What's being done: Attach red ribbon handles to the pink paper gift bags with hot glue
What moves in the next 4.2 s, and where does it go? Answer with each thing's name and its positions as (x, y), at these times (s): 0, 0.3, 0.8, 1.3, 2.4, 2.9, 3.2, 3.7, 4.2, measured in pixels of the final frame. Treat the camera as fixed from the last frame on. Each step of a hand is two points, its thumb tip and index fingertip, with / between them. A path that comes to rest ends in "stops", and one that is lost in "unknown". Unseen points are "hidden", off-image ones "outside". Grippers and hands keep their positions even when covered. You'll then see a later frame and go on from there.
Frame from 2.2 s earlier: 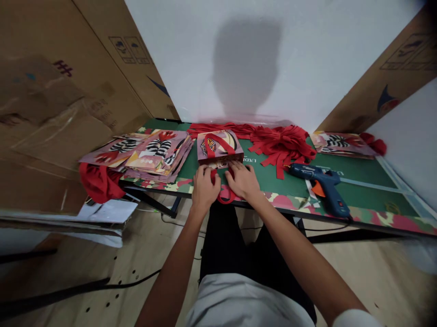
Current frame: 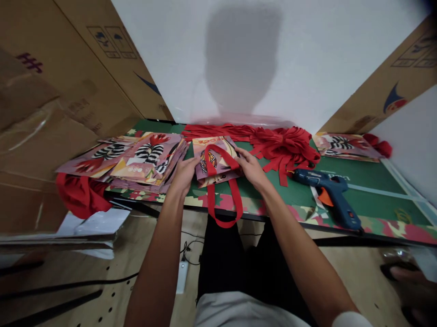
pink paper gift bag with red ribbon handles: (216, 160) (219, 165) (222, 164) (218, 162) (218, 165) (319, 186) (415, 121) (346, 141) (347, 141)
left hand: (201, 157)/(203, 160) (206, 172)/(206, 160) (211, 164)/(207, 160) (216, 166)/(217, 164) (214, 171)/(206, 161) (275, 200)/(263, 181) (252, 190)/(246, 186) (255, 196)/(257, 195) (256, 196)/(260, 196)
right hand: (235, 157)/(233, 147) (235, 173)/(233, 163) (247, 226)/(243, 234) (218, 164)/(220, 164) (235, 170)/(240, 163) (371, 201)/(355, 190) outside (373, 158)/(357, 150) (382, 158)/(389, 148)

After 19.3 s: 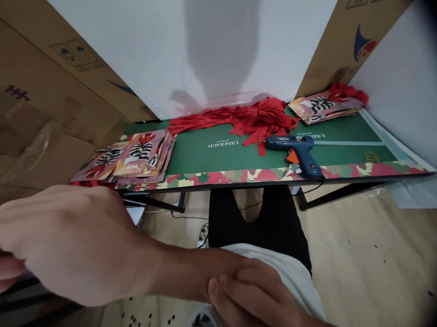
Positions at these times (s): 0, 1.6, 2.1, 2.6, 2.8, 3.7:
right hand: (213, 292)/(199, 293) (265, 221)/(247, 197) (310, 121)/(306, 111) (312, 120)/(309, 111) unknown

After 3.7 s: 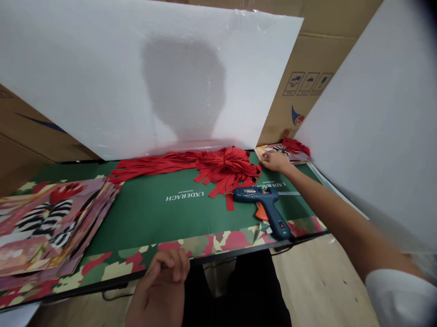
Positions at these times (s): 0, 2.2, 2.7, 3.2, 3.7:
pink paper gift bag with red ribbon handles: (281, 153) (289, 175) stops
pink paper gift bag without handles: (44, 221) (44, 221) (44, 221) (44, 221) (68, 221)

